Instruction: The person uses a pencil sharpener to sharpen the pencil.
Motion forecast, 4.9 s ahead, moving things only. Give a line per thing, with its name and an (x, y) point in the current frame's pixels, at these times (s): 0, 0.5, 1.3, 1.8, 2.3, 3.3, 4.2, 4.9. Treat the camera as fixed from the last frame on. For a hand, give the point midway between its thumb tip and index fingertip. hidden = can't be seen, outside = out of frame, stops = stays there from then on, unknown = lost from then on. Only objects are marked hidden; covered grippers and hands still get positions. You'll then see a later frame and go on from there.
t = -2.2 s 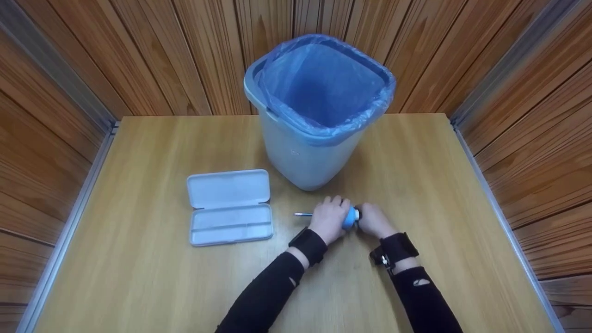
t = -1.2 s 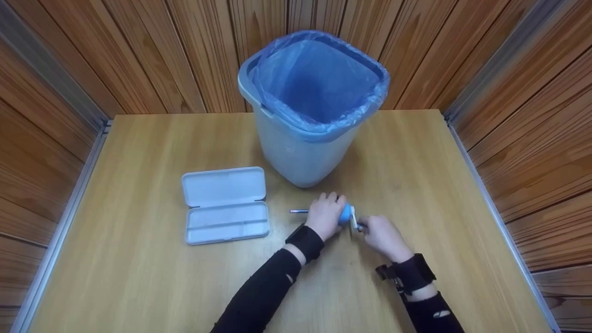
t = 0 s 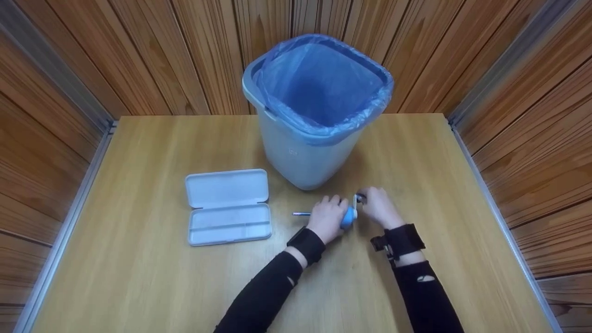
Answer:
right hand: (364, 202) (359, 212) (366, 240) (367, 232) (368, 208) (358, 211) (365, 239) (368, 208)

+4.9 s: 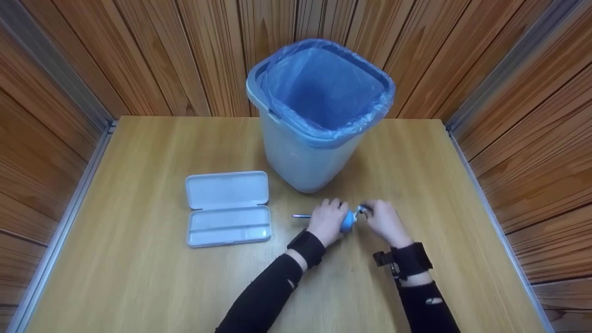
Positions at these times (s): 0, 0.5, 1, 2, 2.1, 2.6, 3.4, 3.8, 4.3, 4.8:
right hand: (368, 211) (362, 203) (359, 209) (366, 239) (367, 236) (366, 210) (358, 223) (363, 238) (366, 239) (368, 219)

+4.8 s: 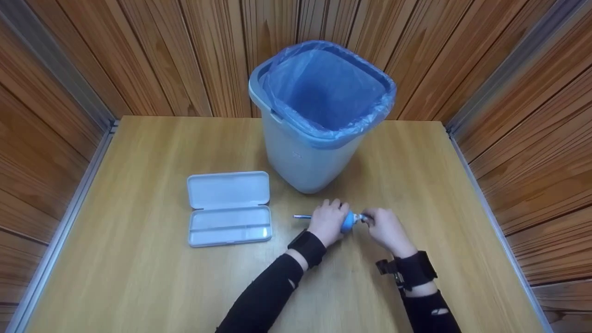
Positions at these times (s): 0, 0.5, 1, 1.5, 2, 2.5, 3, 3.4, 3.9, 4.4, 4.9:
dark pencil: (304, 216) (304, 216) (304, 216) (304, 216) (304, 216) (304, 216) (304, 216) (304, 216) (304, 216) (304, 216) (316, 217)
left hand: (349, 222) (349, 222) (348, 221) (349, 222) (348, 222) (348, 223) (349, 222) (349, 221) (349, 222) (352, 218) (322, 213)
right hand: (369, 220) (366, 208) (358, 220) (361, 237) (364, 242) (368, 221) (364, 204) (358, 212) (364, 232) (362, 232) (355, 204)

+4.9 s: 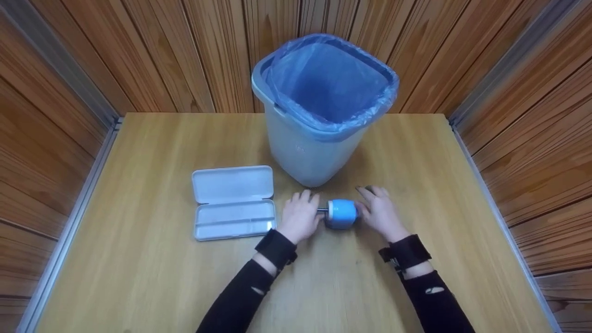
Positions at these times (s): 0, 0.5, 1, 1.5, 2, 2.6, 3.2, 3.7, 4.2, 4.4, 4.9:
dark pencil: (320, 210) (313, 210) (312, 213) (310, 213) (308, 213) (306, 214) (305, 213) (277, 206) (271, 202) (269, 203) (265, 203)
left hand: (326, 206) (309, 213) (305, 215) (301, 214) (300, 215) (299, 216) (297, 216) (262, 213) (256, 211) (254, 212) (249, 211)
right hand: (358, 197) (328, 212) stops

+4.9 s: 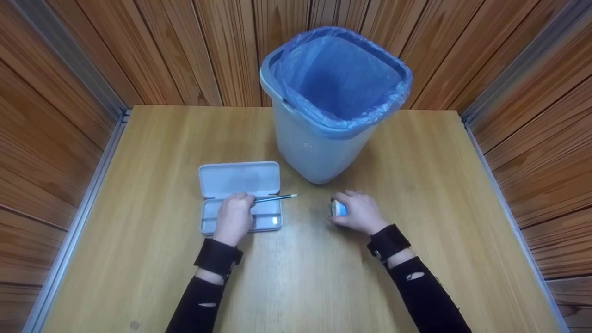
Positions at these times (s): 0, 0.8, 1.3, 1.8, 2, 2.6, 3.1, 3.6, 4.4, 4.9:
dark pencil: (271, 199) (257, 198) (235, 203) (236, 208) stops
clear shavings drawer: hidden hidden hidden hidden hidden hidden hidden (336, 213) (328, 211) (311, 212)
left hand: (255, 207) (248, 202) (227, 205) (224, 211) (225, 210) (242, 205) (323, 220) (347, 215) (330, 215) (311, 214)
right hand: (334, 210) (335, 211) (337, 211) (339, 213) (340, 212) stops

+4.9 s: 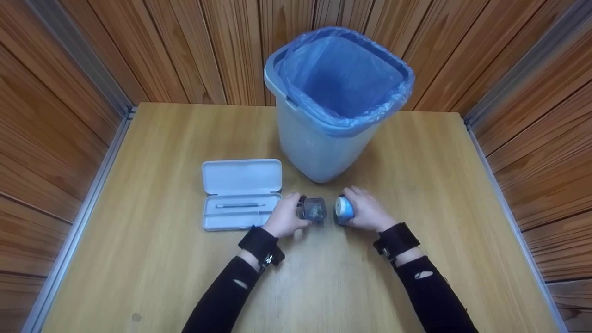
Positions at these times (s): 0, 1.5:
clear shavings drawer: (313, 210) (284, 214)
left hand: (313, 212) (287, 215)
right hand: (346, 211) (397, 102)

